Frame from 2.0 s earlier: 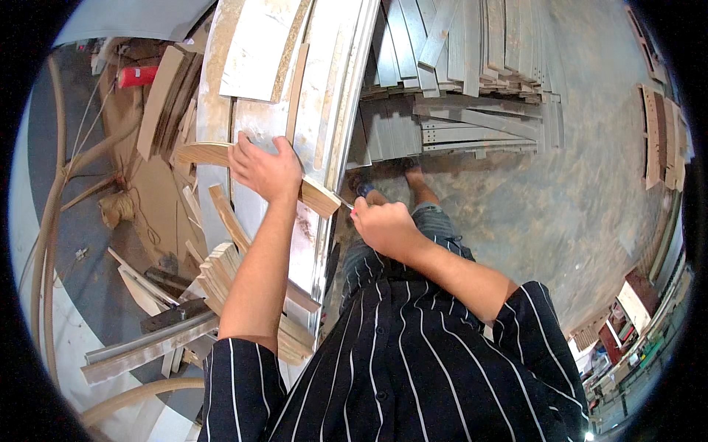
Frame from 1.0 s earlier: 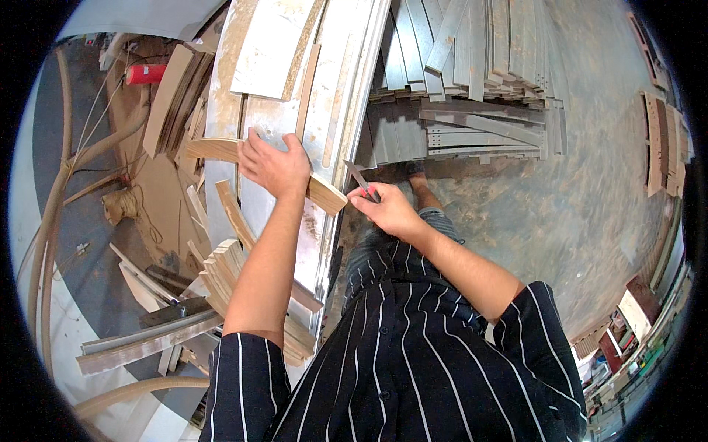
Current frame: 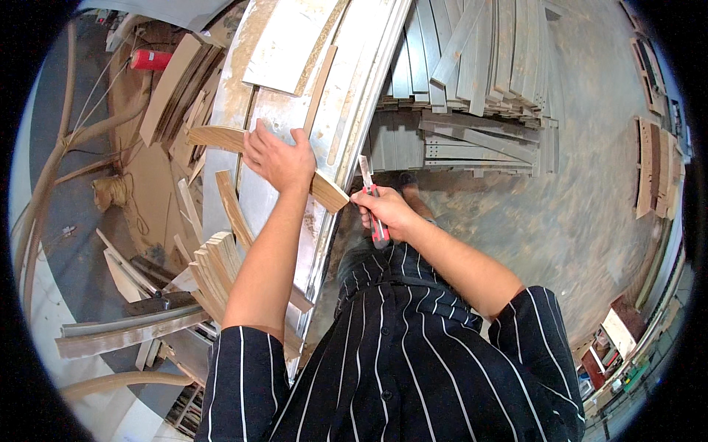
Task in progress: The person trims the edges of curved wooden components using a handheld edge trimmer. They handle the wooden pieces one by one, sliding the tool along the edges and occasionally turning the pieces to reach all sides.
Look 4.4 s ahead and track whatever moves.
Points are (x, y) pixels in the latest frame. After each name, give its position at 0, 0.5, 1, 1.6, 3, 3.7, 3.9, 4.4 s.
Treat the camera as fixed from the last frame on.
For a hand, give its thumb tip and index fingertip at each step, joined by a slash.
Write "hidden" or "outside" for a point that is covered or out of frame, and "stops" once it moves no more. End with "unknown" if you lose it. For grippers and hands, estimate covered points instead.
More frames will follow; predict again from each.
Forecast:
red and black utility knife: (373, 201) (359, 213) (353, 203) (350, 205) (351, 212) stops
right hand: (352, 195)/(357, 201) (358, 219)/(369, 218) (345, 212)/(349, 194) (338, 214)/(351, 201) (353, 219)/(363, 221) stops

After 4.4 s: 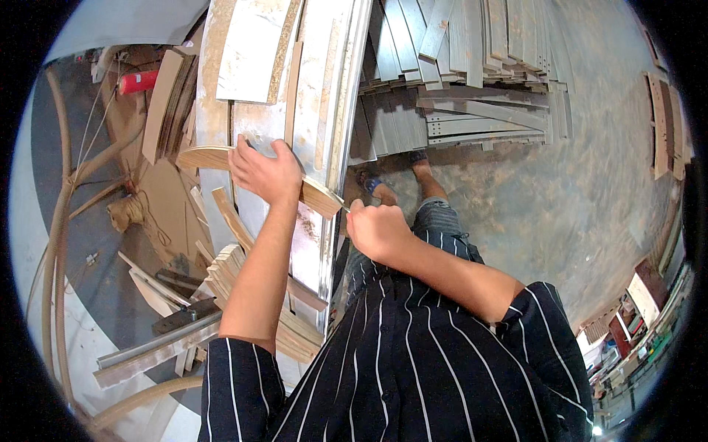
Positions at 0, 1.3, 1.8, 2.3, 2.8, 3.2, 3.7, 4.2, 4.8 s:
red and black utility knife: (348, 211) (351, 212) (351, 213) (354, 207) (352, 196) (351, 195) (355, 212) (351, 210) (350, 208)
right hand: (352, 222)/(362, 221) (353, 219)/(365, 221) (356, 222)/(366, 221) (358, 211)/(367, 209) (348, 207)/(353, 199) (347, 205)/(355, 201) (354, 214)/(368, 216) stops

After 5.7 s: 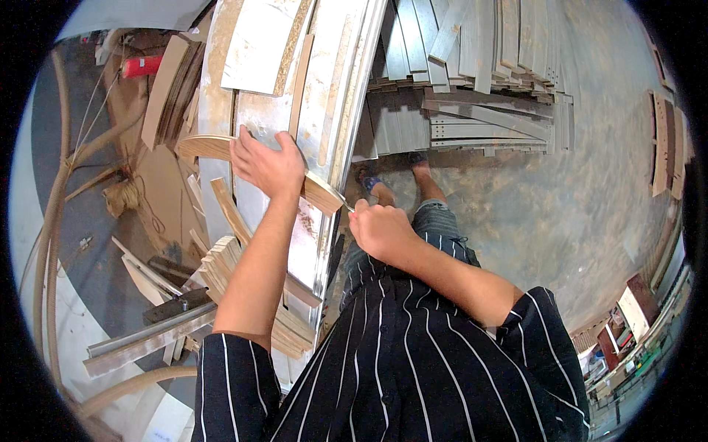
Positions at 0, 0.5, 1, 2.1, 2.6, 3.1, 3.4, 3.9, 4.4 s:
curved wooden piece: (264, 160) (264, 161) (265, 160) (264, 161) (255, 158) (250, 162) (241, 160) (239, 150) (245, 162)
red and black utility knife: (351, 210) (351, 209) (351, 210) (365, 205) (459, 173) (388, 163) (339, 164) (314, 158) (343, 159)
left hand: (278, 135)/(240, 129) (278, 134)/(242, 129) (278, 133)/(241, 127) (278, 133)/(241, 128) (277, 130)/(240, 124) (292, 212)/(276, 201) (297, 228)/(284, 213) (281, 232)/(270, 218) (255, 223)/(251, 208)
right hand: (352, 216)/(365, 219) (352, 213)/(364, 217) (353, 216)/(364, 219) (368, 210)/(378, 209) (451, 182)/(462, 173) (385, 181)/(395, 163) (334, 189)/(345, 153) (317, 174)/(327, 153) (334, 189)/(345, 158)

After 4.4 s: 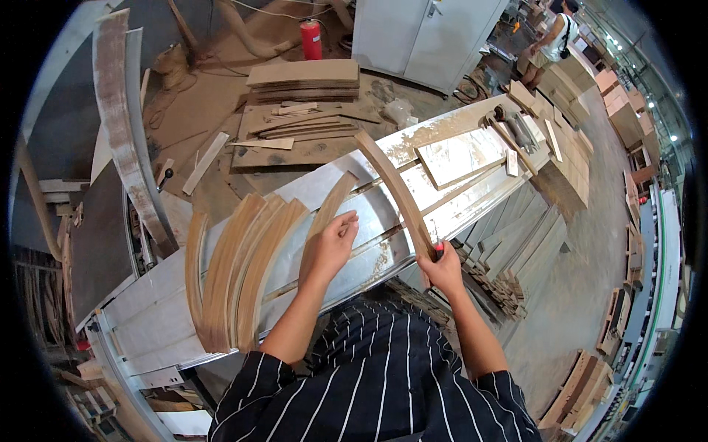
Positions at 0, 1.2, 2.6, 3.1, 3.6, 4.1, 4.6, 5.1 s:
curved wooden piece: (402, 193) (424, 212) (440, 211) (418, 206) (407, 202) (393, 203) (384, 185) (385, 178)
red and black utility knife: (438, 246) (470, 280) (479, 272) (471, 262) (466, 257) (491, 245) (486, 263) (491, 260)
left hand: (356, 225)/(354, 214) (384, 186)/(367, 135) (404, 188)/(377, 153) (360, 170)/(345, 151) (343, 163)/(327, 149) (298, 159)/(288, 150) (272, 149)/(271, 151) (272, 145)/(270, 145)
right hand: (419, 256)/(433, 247) (449, 293)/(463, 275) (462, 280)/(475, 266) (457, 277)/(471, 261) (454, 271)/(469, 258) (474, 254)/(485, 233) (464, 268)/(480, 235) (470, 259)/(487, 230)

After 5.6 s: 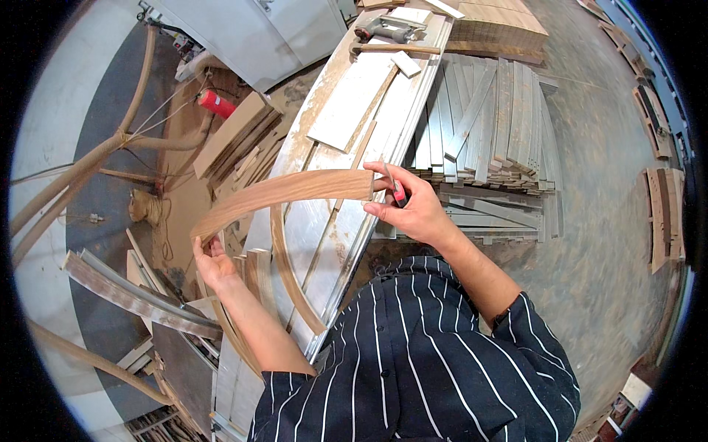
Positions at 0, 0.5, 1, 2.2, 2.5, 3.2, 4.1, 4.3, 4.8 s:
curved wooden piece: (279, 188) (272, 190) (270, 194) (272, 196) (271, 196) (271, 200) (272, 200) (284, 202) (321, 210)
red and black utility knife: (397, 192) (393, 194) (392, 193) (393, 193) (393, 193) (391, 196) (390, 195) (394, 193) (433, 196)
left hand: (195, 237)/(199, 233) (187, 242)/(192, 239) (183, 249)/(187, 245) (187, 252)/(191, 247) (189, 251)/(193, 248) (193, 256)/(197, 250) (193, 258)/(197, 252) (200, 255)/(202, 251) (253, 247)/(247, 246)
right hand: (370, 210)/(368, 168) (368, 210)/(365, 168) (374, 207)/(364, 171) (370, 209)/(364, 168) (366, 211)/(361, 168) (368, 211)/(360, 169) (367, 209)/(359, 169) (373, 211)/(369, 177) (415, 210)/(413, 188)

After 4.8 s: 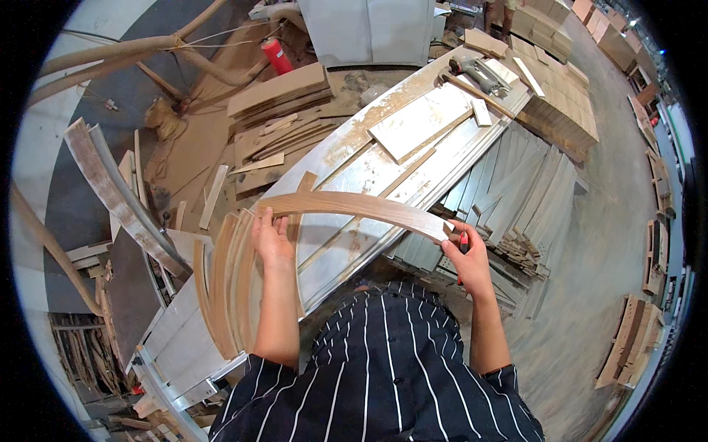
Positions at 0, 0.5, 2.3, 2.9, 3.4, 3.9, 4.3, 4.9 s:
curved wooden piece: (356, 204) (374, 209) (372, 219) (372, 215) (372, 210) (372, 216) stops
red and black utility knife: (462, 238) (468, 249) (472, 239) (477, 238) (477, 231) stops
left hand: (268, 209)/(261, 204) (286, 217)/(280, 210) (287, 247)/(286, 243) (286, 243)/(283, 238) (284, 242)/(283, 237) (286, 246)/(283, 240) (287, 245)/(286, 241) (289, 243)/(289, 239)
right hand: (443, 243)/(448, 223) (459, 227)/(454, 224) (461, 224)/(455, 216) (465, 223)/(457, 212) (454, 230)/(463, 200) (454, 232)/(463, 205) (449, 233)/(459, 204) (463, 220)/(462, 211)

